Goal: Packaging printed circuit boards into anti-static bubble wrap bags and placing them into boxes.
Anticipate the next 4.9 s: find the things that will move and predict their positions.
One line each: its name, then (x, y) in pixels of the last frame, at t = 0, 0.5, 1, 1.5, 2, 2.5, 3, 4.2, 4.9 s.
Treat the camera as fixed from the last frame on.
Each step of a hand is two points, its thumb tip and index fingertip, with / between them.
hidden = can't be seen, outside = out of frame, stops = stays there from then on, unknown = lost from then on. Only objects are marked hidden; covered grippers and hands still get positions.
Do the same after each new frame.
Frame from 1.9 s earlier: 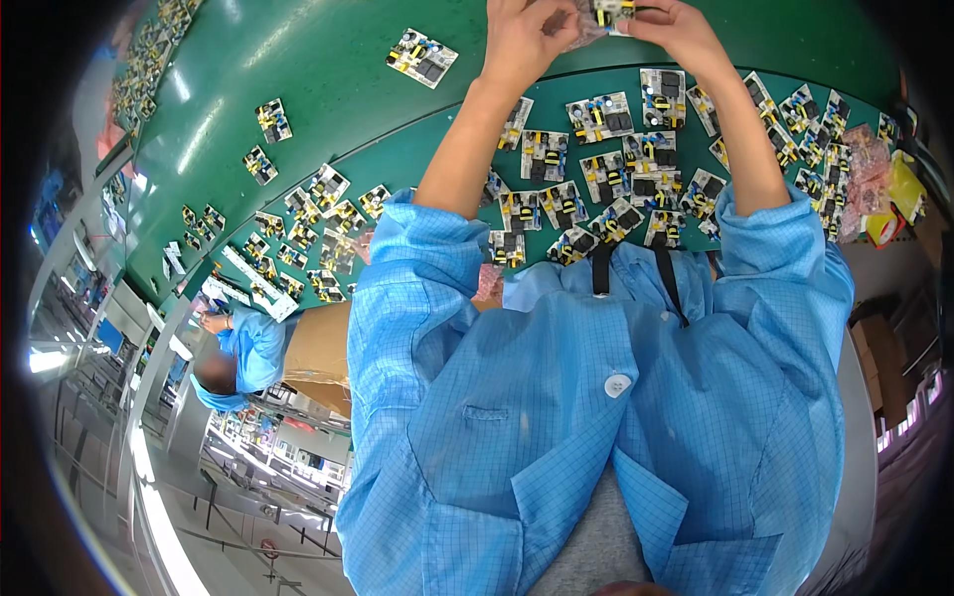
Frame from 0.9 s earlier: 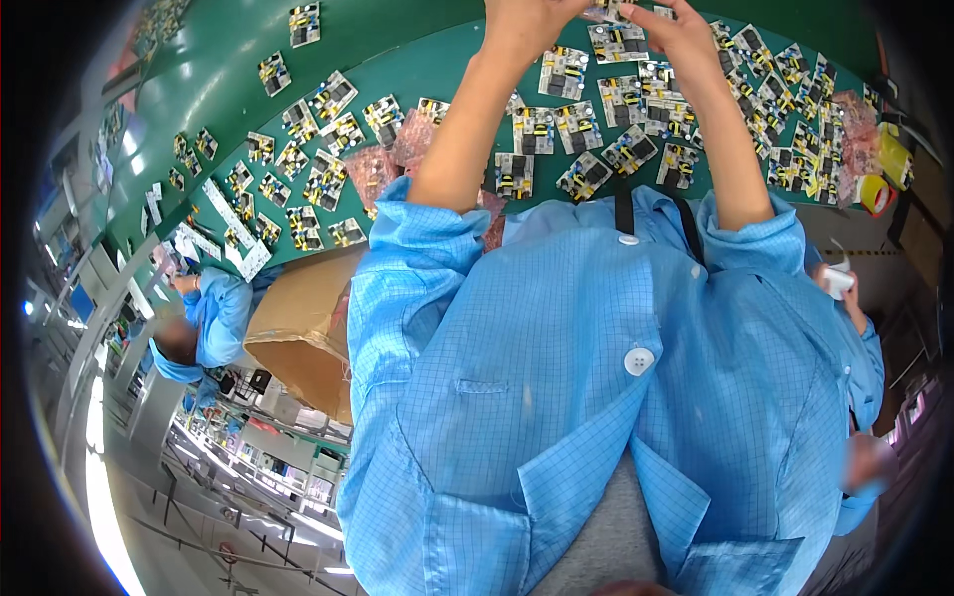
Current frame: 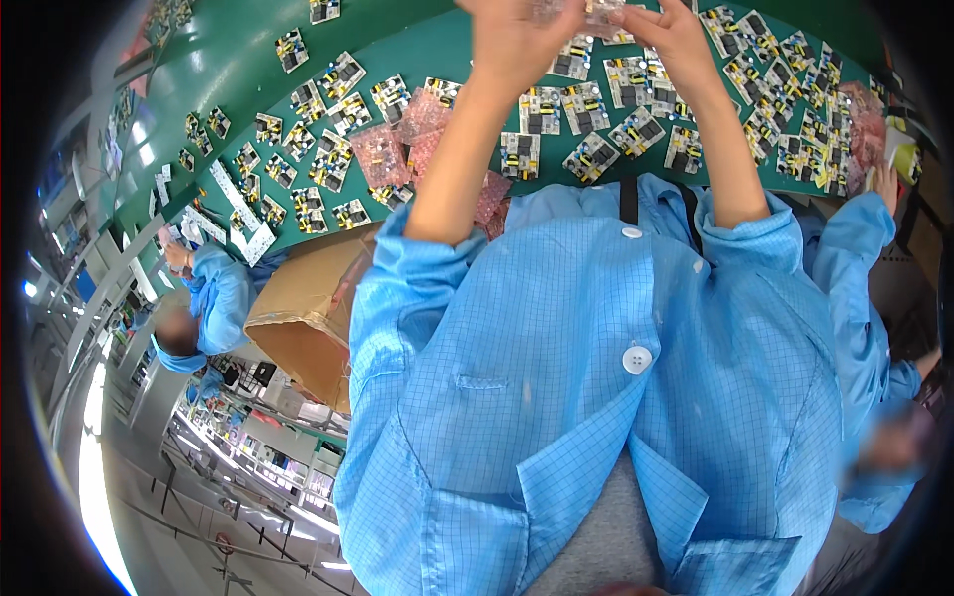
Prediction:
circuit board with yellow parts: (587, 13) outside outside outside outside outside stops
pink bubble wrap bag: (581, 15) outside outside outside outside outside stops
circuit board with yellow parts: outside outside outside outside (670, 29) outside outside outside outside
pink bubble wrap bag: hidden hidden hidden (391, 144) (434, 123) outside outside outside outside
left hand: (575, 6)/outside outside outside (439, 134)/(432, 106) (432, 104)/(432, 95) outside outside outside outside
right hand: (618, 15)/outside (580, 6)/outside outside outside (645, 46)/(652, 13) outside outside outside outside

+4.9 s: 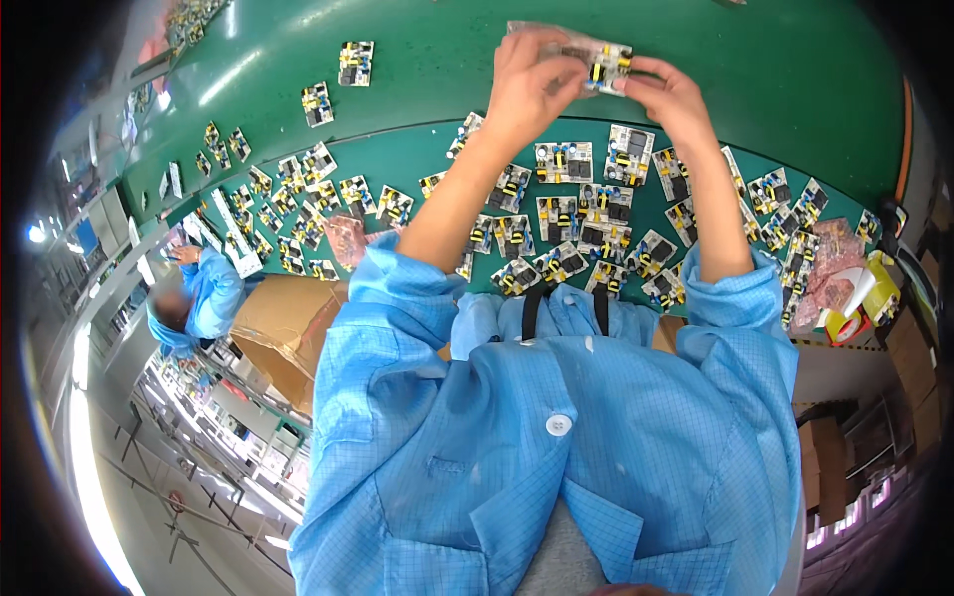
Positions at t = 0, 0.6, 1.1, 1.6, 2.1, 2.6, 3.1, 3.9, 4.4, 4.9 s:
circuit board with yellow parts: (599, 67) (581, 140) (555, 194) (547, 225) (540, 174) outside hidden hidden hidden hidden
pink bubble wrap bag: (552, 54) (548, 150) (530, 185) (540, 219) (534, 172) outside hidden hidden hidden hidden
bunch of boards in pink bubble bags: hidden hidden hidden hidden hidden outside outside outside (606, 199) (475, 395)
board in pink bubble bag: hidden hidden hidden hidden hidden outside (738, 12) outside (712, 211) (495, 400)
left hand: (577, 78)/(580, 68) (570, 145)/(571, 125) (550, 199)/(546, 194) (557, 252)/(550, 211) (536, 190)/(508, 130) outside outside outside (547, 215)/(568, 185) (472, 412)/(468, 356)
right hand: (618, 82)/(623, 61) (596, 159)/(620, 129) (565, 214)/(590, 175) (577, 228)/(595, 178) (564, 190)/(566, 144) outside outside outside (678, 209)/(700, 161) (493, 425)/(486, 362)

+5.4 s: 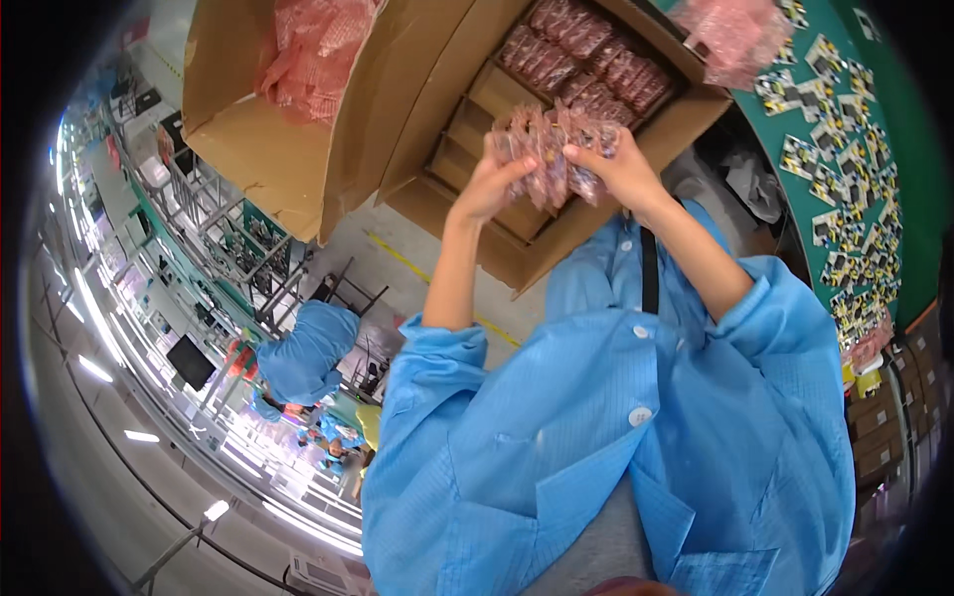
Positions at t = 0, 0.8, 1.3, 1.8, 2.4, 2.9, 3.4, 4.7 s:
bunch of boards in pink bubble bags: (553, 153) (521, 99) (500, 92) hidden hidden hidden hidden hidden
board in pink bubble bag: (590, 155) (543, 113) hidden hidden hidden hidden hidden hidden
circuit board with yellow parts: hidden hidden hidden hidden (870, 58) (886, 127) (892, 121) (889, 143)
pink bubble wrap bag: hidden hidden hidden (709, 20) outside hidden (869, 71) (884, 123)
left hand: (536, 158)/(532, 128) (508, 99)/(493, 81) (538, 100)/(532, 91) (692, 29)/(680, 16) outside unknown
right hand: (569, 149)/(581, 126) (528, 115)/(533, 121) (657, 151)/(641, 142) (825, 42)/(836, 41) unknown

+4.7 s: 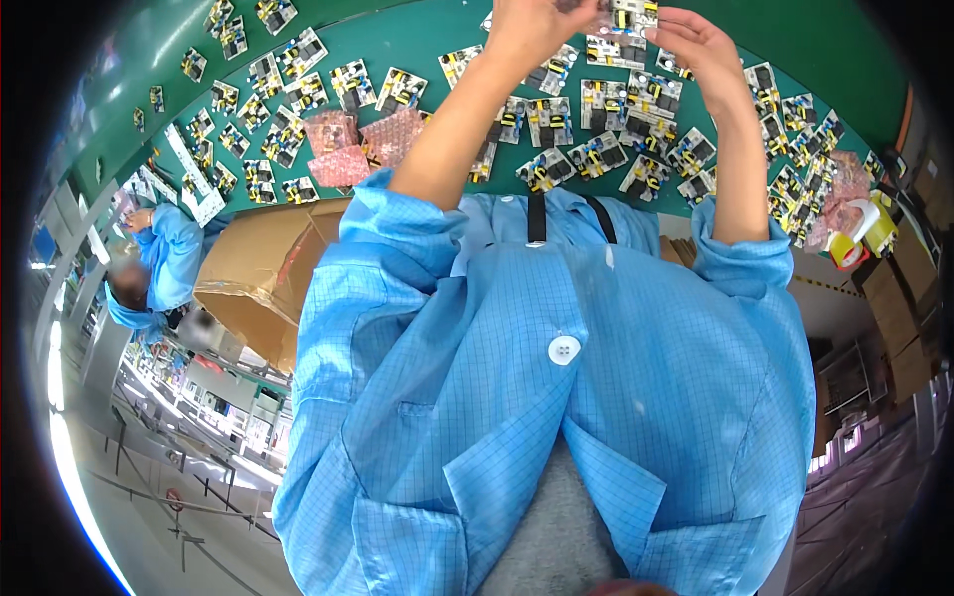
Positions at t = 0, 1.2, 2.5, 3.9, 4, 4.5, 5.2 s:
circuit board with yellow parts: (626, 16) (487, 134) hidden outside stops
pink bubble wrap bag: (589, 13) (478, 138) hidden outside stops
pink bubble wrap bag: hidden hidden (335, 44) outside outside outside outside
left hand: (593, 2)/outside (453, 148)/(438, 132) (342, 66)/(330, 63) outside outside outside outside
right hand: (658, 31)/(656, 13) (512, 158)/(500, 128) outside outside outside outside outside

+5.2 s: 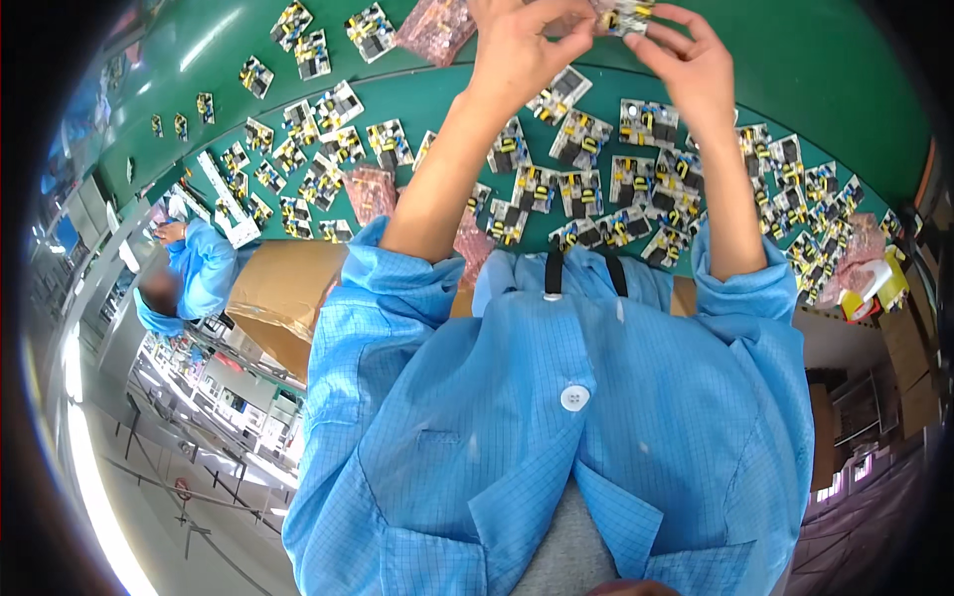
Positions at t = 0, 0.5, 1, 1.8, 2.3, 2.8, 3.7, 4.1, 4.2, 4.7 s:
circuit board with yellow parts: (623, 15) (568, 110) (551, 158) (527, 139) (514, 129) (628, 12) (648, 23) stops
pink bubble wrap bag: (581, 15) (531, 139) (518, 180) (511, 194) (510, 130) (628, 12) (648, 23) stops
circuit board with yellow parts: (371, 31) hidden hidden hidden hidden hidden hidden hidden (418, 23) outside
pink bubble wrap bag: hidden hidden hidden hidden (431, 208) (431, 208) (465, 204) (426, 182) (396, 147) outside
left hand: (583, 25)/(583, 10) (542, 125)/(539, 115) (506, 166)/(504, 166) (529, 198)/(527, 192) (496, 147)/(455, 107) (444, 219)/(412, 212) (449, 194)/(434, 192) (403, 204)/(383, 192) (386, 178)/(369, 166) outside
right hand: (625, 46)/(642, 18) (581, 139)/(600, 97) (577, 171)/(587, 130) (550, 182)/(551, 139) (540, 125)/(540, 93) (646, 4)/outside (483, 191)/(501, 170) (422, 22)/outside (441, 17)/outside outside

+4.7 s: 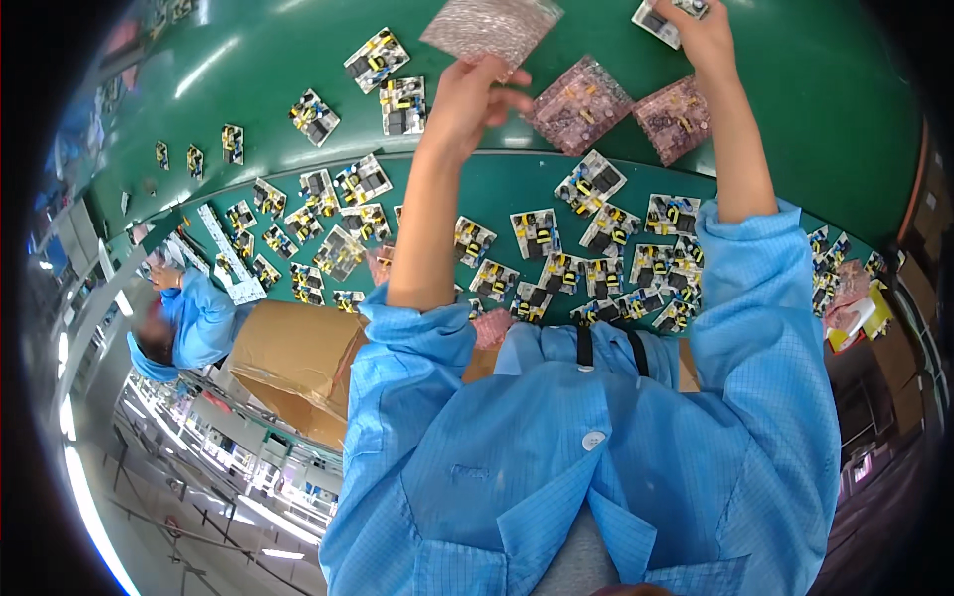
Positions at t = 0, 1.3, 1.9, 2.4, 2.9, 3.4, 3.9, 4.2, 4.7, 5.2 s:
circuit board with yellow parts: (666, 16) outside (629, 36) (639, 57) (688, 70) (655, 49) (637, 51) (635, 58) (643, 68) hidden
pink bubble wrap bag: (492, 27) (573, 14) (599, 35) (595, 36) (590, 37) (586, 38) (591, 46) (604, 54) (621, 67) hidden
left hand: (500, 67)/(503, 70) (564, 21)/(556, 11) (589, 24)/(589, 11) outside outside (585, 41)/(576, 36) (592, 44)/(589, 37) (604, 50)/(601, 39) (623, 62)/(627, 46) (637, 119)/(640, 105)
right hand: (658, 4)/outside (650, 0)/outside (654, 29)/(650, 21) (692, 92)/(680, 79) (712, 107)/(706, 94) (685, 72)/(685, 54) (670, 68)/(668, 53) (662, 65)/(657, 51) (661, 77)/(654, 66) (693, 155)/(680, 126)

